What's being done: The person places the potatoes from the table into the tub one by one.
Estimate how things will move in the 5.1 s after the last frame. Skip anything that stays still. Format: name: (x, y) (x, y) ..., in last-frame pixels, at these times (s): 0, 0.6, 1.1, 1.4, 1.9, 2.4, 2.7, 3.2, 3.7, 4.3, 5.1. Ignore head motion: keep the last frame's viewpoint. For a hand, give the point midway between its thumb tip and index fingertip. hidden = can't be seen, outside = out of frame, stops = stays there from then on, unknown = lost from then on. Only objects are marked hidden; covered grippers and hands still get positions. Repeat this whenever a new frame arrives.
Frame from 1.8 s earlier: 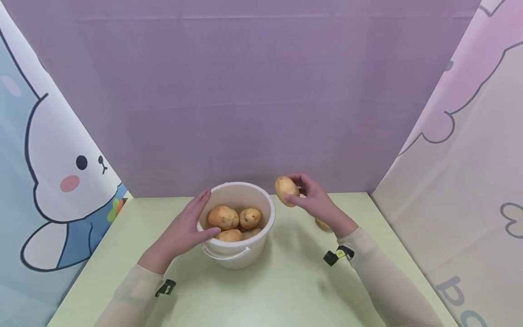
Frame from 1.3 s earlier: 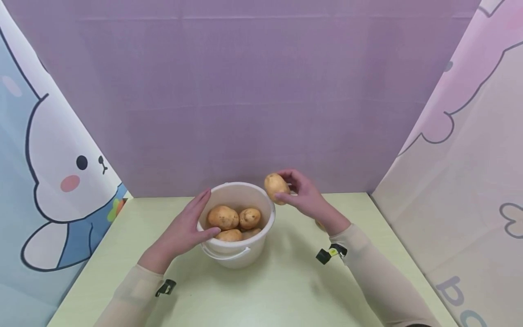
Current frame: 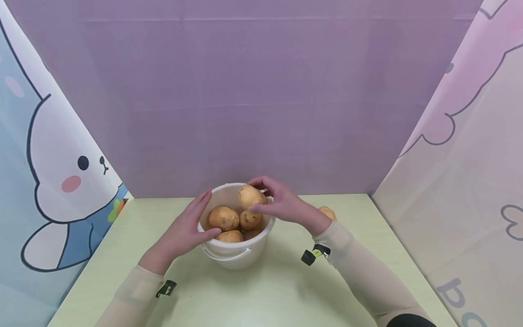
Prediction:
pale yellow potato: (253, 198) (248, 207) (246, 216) (249, 234) stops
right hand: (247, 198) (241, 207) (242, 212) (243, 211) (253, 204) (283, 202) (299, 203) (317, 206) (320, 209) (318, 212) (318, 213)

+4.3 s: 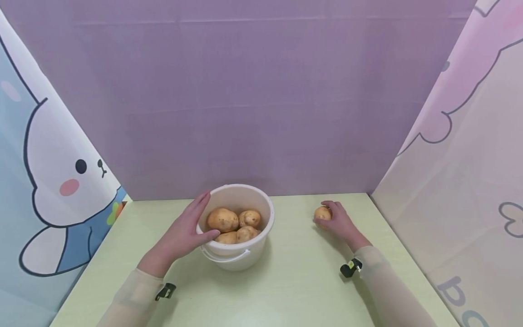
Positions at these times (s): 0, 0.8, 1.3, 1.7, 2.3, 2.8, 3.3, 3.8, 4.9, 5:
oval golden potato: (324, 216) (323, 215) (323, 214) (321, 210) (311, 205) (301, 199) (291, 194) (278, 190) (251, 193) (249, 193)
right hand: (317, 212) (317, 213) (316, 211) (313, 207) (304, 203) (293, 199) (282, 194) (269, 191) (241, 195) (240, 196)

